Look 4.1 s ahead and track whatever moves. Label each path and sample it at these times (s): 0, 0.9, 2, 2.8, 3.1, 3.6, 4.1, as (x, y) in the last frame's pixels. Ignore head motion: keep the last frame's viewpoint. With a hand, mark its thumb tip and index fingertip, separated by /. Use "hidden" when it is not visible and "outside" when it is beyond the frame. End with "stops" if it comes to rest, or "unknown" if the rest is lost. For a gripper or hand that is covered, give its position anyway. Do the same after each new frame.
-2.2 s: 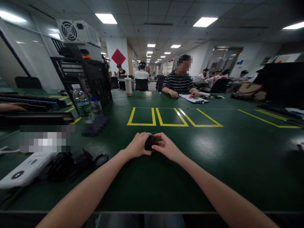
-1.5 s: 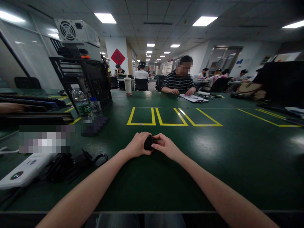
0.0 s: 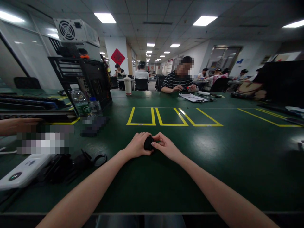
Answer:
left hand: (153, 152)/(153, 137) (153, 152)/(153, 138) (153, 152)/(153, 138) (152, 152)/(154, 138) (152, 152)/(154, 137) (153, 153)/(156, 135) (154, 153)/(156, 128)

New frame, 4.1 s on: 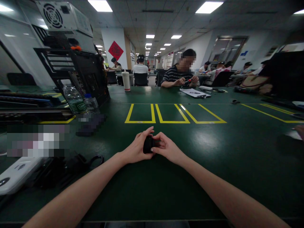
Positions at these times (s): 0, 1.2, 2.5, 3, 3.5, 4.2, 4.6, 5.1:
left hand: (153, 154)/(155, 128) (151, 153)/(154, 137) stops

